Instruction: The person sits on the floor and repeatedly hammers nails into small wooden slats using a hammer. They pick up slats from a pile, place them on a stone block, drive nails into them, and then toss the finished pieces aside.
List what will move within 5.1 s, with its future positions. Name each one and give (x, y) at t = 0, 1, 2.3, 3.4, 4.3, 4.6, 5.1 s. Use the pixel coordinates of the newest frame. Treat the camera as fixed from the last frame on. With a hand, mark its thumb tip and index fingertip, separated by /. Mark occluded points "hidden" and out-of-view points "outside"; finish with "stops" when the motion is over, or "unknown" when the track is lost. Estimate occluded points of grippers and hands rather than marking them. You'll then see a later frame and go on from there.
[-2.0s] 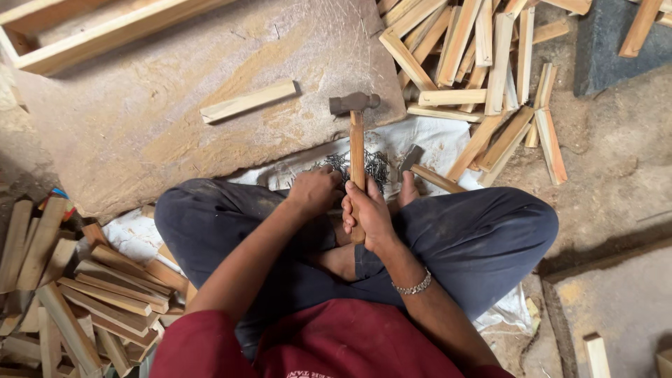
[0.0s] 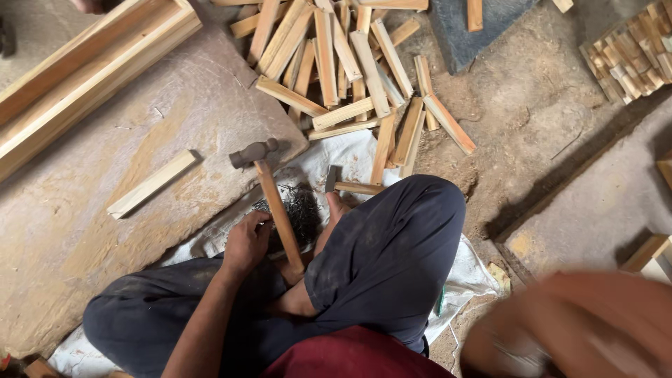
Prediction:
ball-peen hammer with wooden handle: (273, 197) (285, 193) (254, 172) (247, 180) (271, 201) stops
pale wooden slat: (153, 184) (148, 192) (154, 190) (170, 183) (247, 62) (289, 64) (289, 64)
yellow and red packet: hidden hidden hidden (356, 119) (401, 105) (406, 103) (329, 259)
left hand: (269, 225)/(267, 217) (191, 153)/(190, 144) (208, 156)/(166, 132) (197, 159)/(161, 131) (256, 87)/(218, 39) (330, 169)/(313, 132) (305, 241)/(304, 226)
right hand: (579, 319)/outside (280, 226)/(286, 221) (268, 210)/(264, 173) (261, 214)/(254, 189) (408, 125)/(414, 105) (408, 104)/(412, 104) (355, 269)/(346, 253)

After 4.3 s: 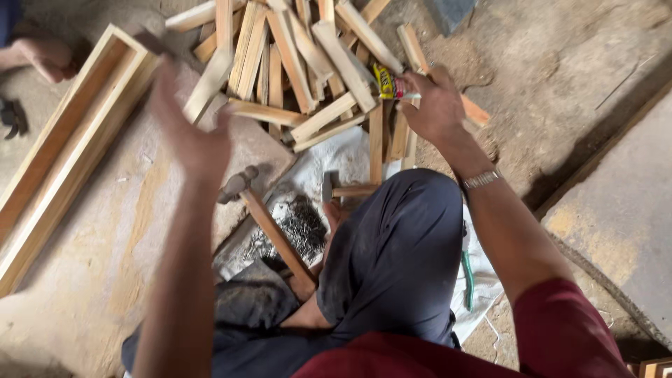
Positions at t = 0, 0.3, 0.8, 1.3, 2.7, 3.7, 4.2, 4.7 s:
pale wooden slat: (208, 86) (250, 73) stops
yellow and red packet: (391, 83) (392, 82) (313, 286) (413, 277) (483, 173) (489, 172) (469, 166) (368, 168)
pale wooden slat: (323, 117) (323, 117) (323, 117) (323, 117) (323, 117) (334, 116) (339, 118) (339, 118)
pair of tan wooden slats: (404, 134) (404, 134) (404, 134) (404, 134) (395, 115) hidden hidden hidden
light orange wooden slat: (376, 142) (376, 142) (376, 142) (376, 142) (387, 117) hidden hidden hidden
white woven sack: (315, 173) (315, 173) (315, 173) (315, 173) (315, 173) (315, 173) (353, 216) (352, 216)
left hand: (229, 107)/(172, 71) (319, 176)/(293, 141) (311, 253)/(307, 237) (237, 214)/(288, 163) (399, 150)/(371, 134) (377, 133)/(388, 117) (350, 177)/(362, 171) (340, 181)/(349, 170)
right hand: (410, 101)/(412, 76) (401, 78)/(406, 78) (354, 284)/(338, 271) (449, 249)/(440, 246) (499, 177)/(488, 166) (505, 176)/(491, 166) (482, 172)/(484, 157) (379, 161)/(372, 149)

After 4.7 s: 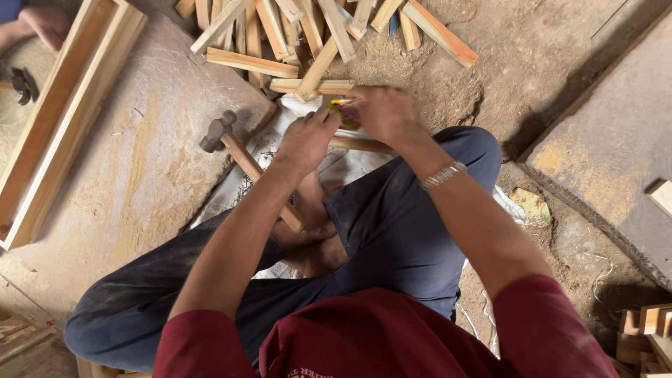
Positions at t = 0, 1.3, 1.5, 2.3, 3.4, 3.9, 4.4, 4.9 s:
white woven sack: (336, 168) (289, 126) (287, 129) (331, 133) (330, 127) stops
left hand: (323, 133)/(332, 122) (340, 115)/(345, 101) (334, 119)/(343, 101) (344, 123)/(304, 92) (350, 117)/(322, 84) (228, 162)/(210, 127) unknown
right hand: (360, 110)/(353, 99) (324, 103)/(314, 96) (330, 100)/(320, 96) (341, 75)/(334, 67) (342, 93)/(348, 79) (286, 166)/(287, 134) (274, 185)/(281, 149) (263, 171)/(268, 155)

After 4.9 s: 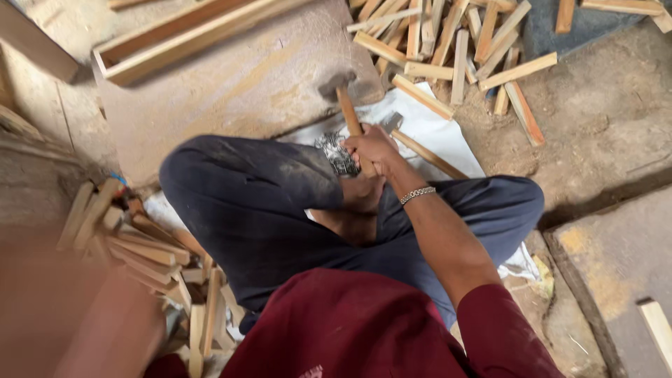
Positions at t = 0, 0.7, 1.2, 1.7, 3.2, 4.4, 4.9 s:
ball-peen hammer with wooden handle: (352, 121) (400, 93) (356, 104) (353, 111) (349, 121) (353, 121) (356, 121)
orange-brown wooden slat: hidden hidden hidden hidden (111, 179) (284, 98) (273, 96)
left hand: outside/(72, 370) (366, 261)/(348, 228) (379, 242)/(347, 218) (402, 241)/(387, 230) (111, 192)/(118, 181) (289, 109)/(289, 93) (296, 87)/(309, 82)
right hand: (342, 140)/(349, 133) (388, 130)/(394, 114) (347, 139)/(346, 127) (341, 139)/(344, 138) (359, 144)/(354, 149) (371, 152)/(363, 151) (369, 154)/(362, 156)

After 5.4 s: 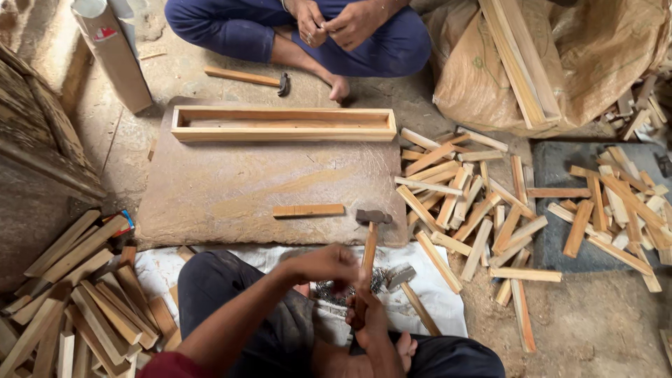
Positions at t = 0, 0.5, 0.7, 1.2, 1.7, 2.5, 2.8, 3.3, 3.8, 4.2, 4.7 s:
ball-peen hammer with wooden handle: (368, 260) (367, 260) (367, 262) (373, 264) (373, 243) (354, 273) (353, 273) (360, 263) (358, 233) (368, 233) (356, 241)
orange-brown wooden slat: (309, 211) (309, 211) (309, 211) (309, 211) (309, 211) (297, 217) (294, 219) (296, 219) stops
left hand: (367, 280)/(351, 284) (334, 294)/(333, 288) (338, 296)/(337, 289) (347, 284)/(344, 279) (344, 286)/(344, 278) (322, 213)/(328, 209) (319, 214)/(326, 211) (333, 218)/(336, 212) (339, 218)/(332, 188) (326, 216)/(322, 182) (328, 213)/(325, 183)
right hand: (360, 286)/(355, 287) (357, 287)/(350, 282) (357, 288)/(352, 283) (372, 281)/(362, 275) (357, 269)/(373, 258) (340, 298)/(343, 287) (338, 300)/(340, 288) (346, 295)/(367, 275) (353, 274)/(365, 246) (358, 264)/(372, 246) (352, 279)/(365, 253)

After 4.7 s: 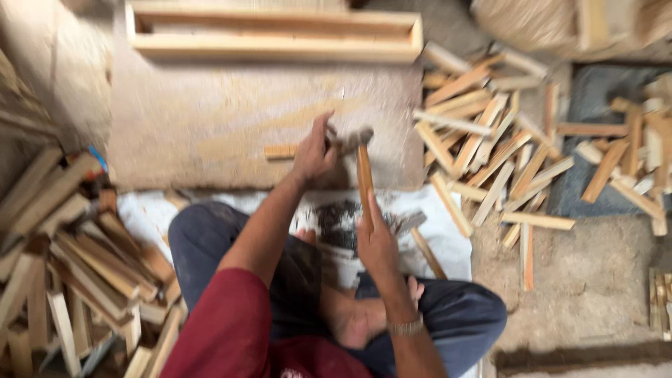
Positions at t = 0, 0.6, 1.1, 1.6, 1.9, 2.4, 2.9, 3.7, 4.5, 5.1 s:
ball-peen hammer with wooden handle: (365, 181) (370, 214) (370, 220) (371, 222) (372, 221) (372, 221) (360, 182) (366, 215) (367, 217) (359, 176)
orange-brown wooden slat: (300, 150) (319, 110) (298, 146) (303, 147) (304, 149) (304, 149) (304, 149) (287, 152) (287, 154) (292, 154)
left hand: (332, 147)/(329, 111) (335, 119)/(330, 105) (296, 148)/(281, 124) (322, 165)/(320, 152) (342, 227)/(341, 217) (340, 221)/(343, 217) (338, 215)/(338, 211) (319, 143)/(325, 140) (329, 150)/(331, 145) (334, 153)/(326, 118)
right hand: (360, 221)/(374, 194) (355, 239)/(376, 212) (357, 243)/(380, 218) (357, 247)/(380, 223) (358, 247)/(382, 222) (358, 252)/(380, 226) (352, 221)/(369, 192) (351, 251)/(374, 224) (355, 249)/(378, 221) (354, 221)/(369, 194)

